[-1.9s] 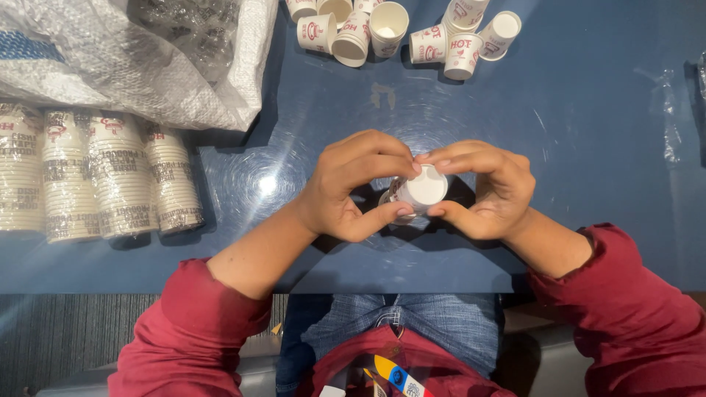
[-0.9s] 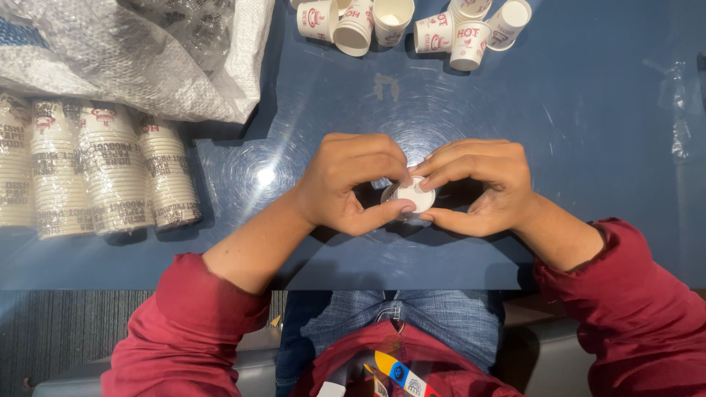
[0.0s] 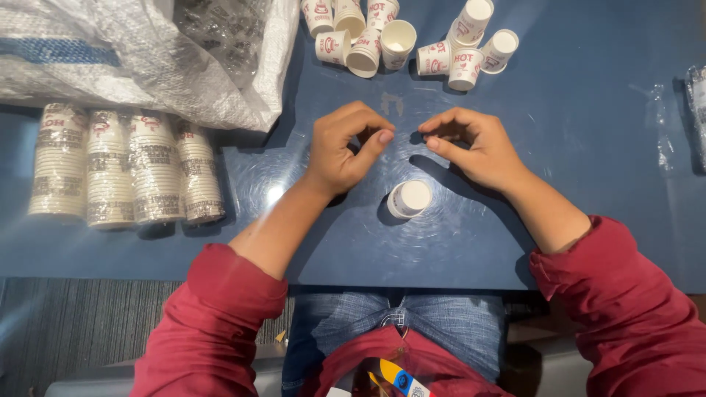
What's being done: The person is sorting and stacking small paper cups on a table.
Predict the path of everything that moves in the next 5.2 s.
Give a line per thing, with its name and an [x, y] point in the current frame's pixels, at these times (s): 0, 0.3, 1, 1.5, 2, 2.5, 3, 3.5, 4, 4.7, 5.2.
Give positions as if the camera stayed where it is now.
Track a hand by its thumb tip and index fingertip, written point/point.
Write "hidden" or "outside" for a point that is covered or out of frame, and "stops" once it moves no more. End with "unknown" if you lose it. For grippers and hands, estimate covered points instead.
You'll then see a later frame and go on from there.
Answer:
small white paper cup with red print: [366, 49] [366, 49] [366, 49] [364, 60] [369, 61] [409, 91] [447, 82] [453, 110] [439, 113] [454, 117] [456, 126]
small white paper cup with red print: hidden hidden hidden hidden hidden hidden [412, 106] [384, 89] [378, 101] hidden hidden
left hand: [391, 131]/[387, 132] [390, 116]/[382, 116] [388, 109]/[386, 48] [385, 106]/[377, 54] [384, 92]/[373, 41] [372, 92]/[375, 84] [387, 110]/[377, 110] [361, 104]/[362, 101] [359, 105]/[353, 99] [427, 118]/[431, 95] [409, 131]/[400, 121]
right hand: [432, 141]/[428, 128] [427, 144]/[425, 130] [438, 133]/[438, 121] [425, 123]/[429, 113] [405, 116]/[413, 95] [417, 102]/[425, 67] [445, 86]/[451, 57] [446, 97]/[435, 74] [427, 99]/[419, 84] [451, 110]/[450, 73] unknown

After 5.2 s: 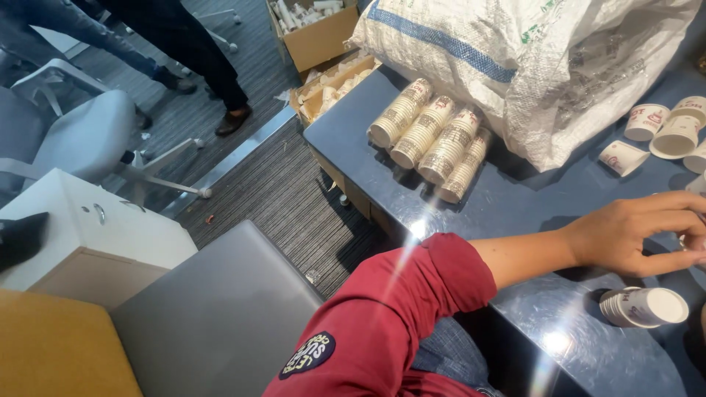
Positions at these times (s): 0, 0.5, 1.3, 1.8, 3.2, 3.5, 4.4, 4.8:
small white paper cup with red print: hidden outside outside outside outside outside [688, 239] outside
left hand: [694, 260]/[689, 246] outside outside outside [673, 336]/outside [659, 334]/[682, 318] [663, 262]/outside [676, 281]/outside

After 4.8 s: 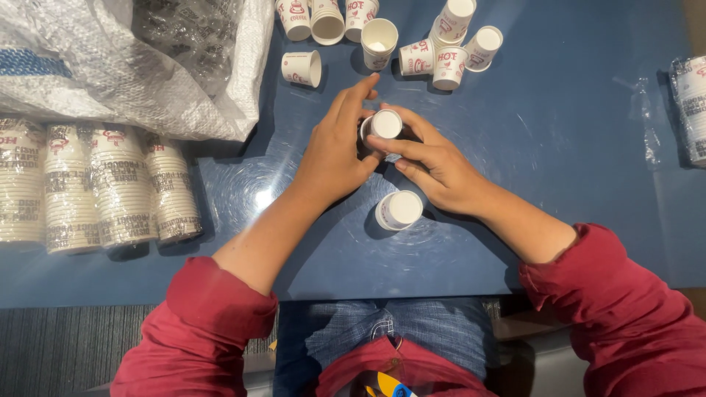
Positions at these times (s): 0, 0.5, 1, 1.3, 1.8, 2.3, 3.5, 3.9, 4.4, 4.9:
small white paper cup with red print: [384, 127] [439, 113] [435, 140] [419, 152] [413, 177] [407, 183] [413, 205] [410, 208] stops
left hand: [382, 153]/[375, 75] [362, 128]/[334, 62] [393, 141]/[377, 107] [410, 174]/[403, 138] [406, 202]/[400, 150] [395, 182]/[408, 163] [394, 218]/[401, 202] [391, 219]/[396, 204] [391, 220]/[393, 206] [390, 222]/[392, 209]
right hand: [396, 166]/[369, 143] [430, 155]/[440, 116] [450, 156]/[459, 127] [438, 175]/[442, 135] [426, 204]/[444, 169] [418, 202]/[434, 170] [415, 233]/[421, 192] [417, 235]/[420, 194] [416, 234]/[417, 195] [414, 233]/[414, 198]

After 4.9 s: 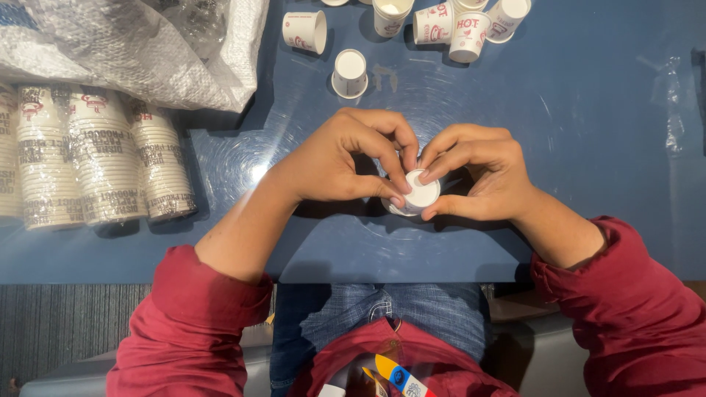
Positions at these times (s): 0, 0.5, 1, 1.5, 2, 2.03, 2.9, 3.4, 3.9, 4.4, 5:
small white paper cup with red print: [350, 73] [350, 73] [351, 69] [374, 71] [376, 98] [376, 98] [371, 102] [389, 90] [388, 121] [455, 98] [451, 138]
left hand: [399, 203]/[403, 190] [396, 202]/[402, 183] [349, 85]/[340, 41] [376, 81]/[370, 49] [375, 76]/[373, 53] [374, 77]/[373, 54] [350, 96]/[365, 67] [368, 103]/[365, 80] [408, 126]/[384, 72] [428, 110]/[436, 66] [426, 146]/[420, 105]
right hand: [424, 216]/[427, 177] [437, 216]/[429, 177] [394, 116]/[388, 66] [380, 89]/[382, 43] [388, 102]/[387, 65] [388, 103]/[387, 68] [388, 112]/[394, 80] [422, 80]/[411, 69] [417, 116]/[417, 78] [475, 103]/[481, 69] [454, 164]/[461, 96]

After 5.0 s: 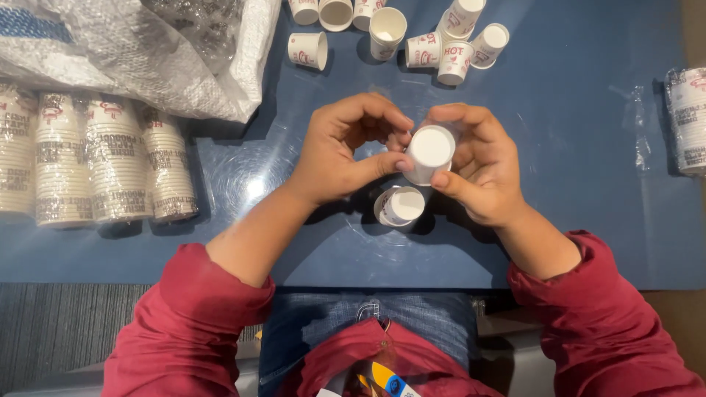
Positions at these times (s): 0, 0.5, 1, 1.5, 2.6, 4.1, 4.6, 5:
small white paper cup with red print: [428, 153] [426, 156] [422, 198] [418, 203] [409, 206] stops
small white paper cup with red print: [455, 62] [455, 62] [455, 62] [455, 62] [455, 62] [455, 84] [421, 136] [418, 139]
left hand: [408, 161]/[402, 125] [404, 161]/[406, 139] [399, 202]/[402, 185] [398, 217]/[409, 198] [393, 220]/[401, 204] [384, 110]/[383, 88] [418, 156]/[430, 110] [414, 152]/[422, 107]
right hand: [434, 178]/[439, 117] [445, 166]/[449, 130] [427, 220]/[432, 184] [427, 221]/[432, 196] [423, 224]/[429, 209] [444, 105]/[465, 60] [426, 157]/[445, 109] [433, 155]/[443, 130]

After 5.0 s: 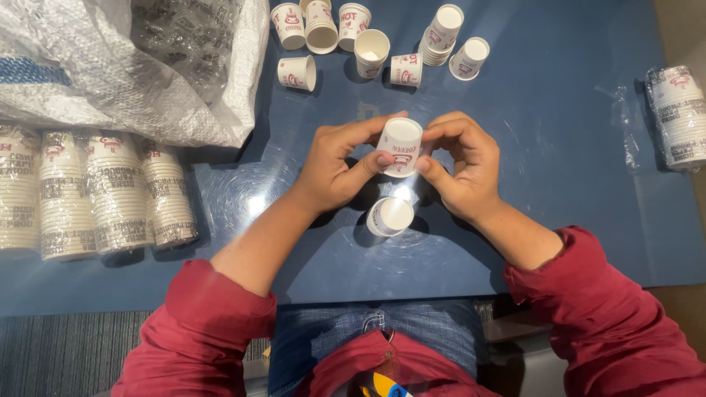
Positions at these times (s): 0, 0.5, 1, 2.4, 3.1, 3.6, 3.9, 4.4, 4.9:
small white paper cup with red print: [399, 147] [397, 162] [414, 157] [402, 215] stops
left hand: [397, 159]/[402, 116] [416, 188]/[387, 136] [403, 172]/[395, 145] [390, 209]/[393, 198] [385, 211]/[388, 205] [382, 212]/[388, 204] [383, 211]/[379, 204] [379, 198]/[377, 189] [340, 114]/[315, 61]
right hand: [417, 162]/[425, 137] [421, 178]/[432, 152] [433, 169]/[429, 133] [404, 236]/[413, 204] [405, 236]/[411, 206] [402, 237]/[408, 209] [403, 236]/[407, 211] [424, 234]/[412, 193] [415, 143]/[402, 124]

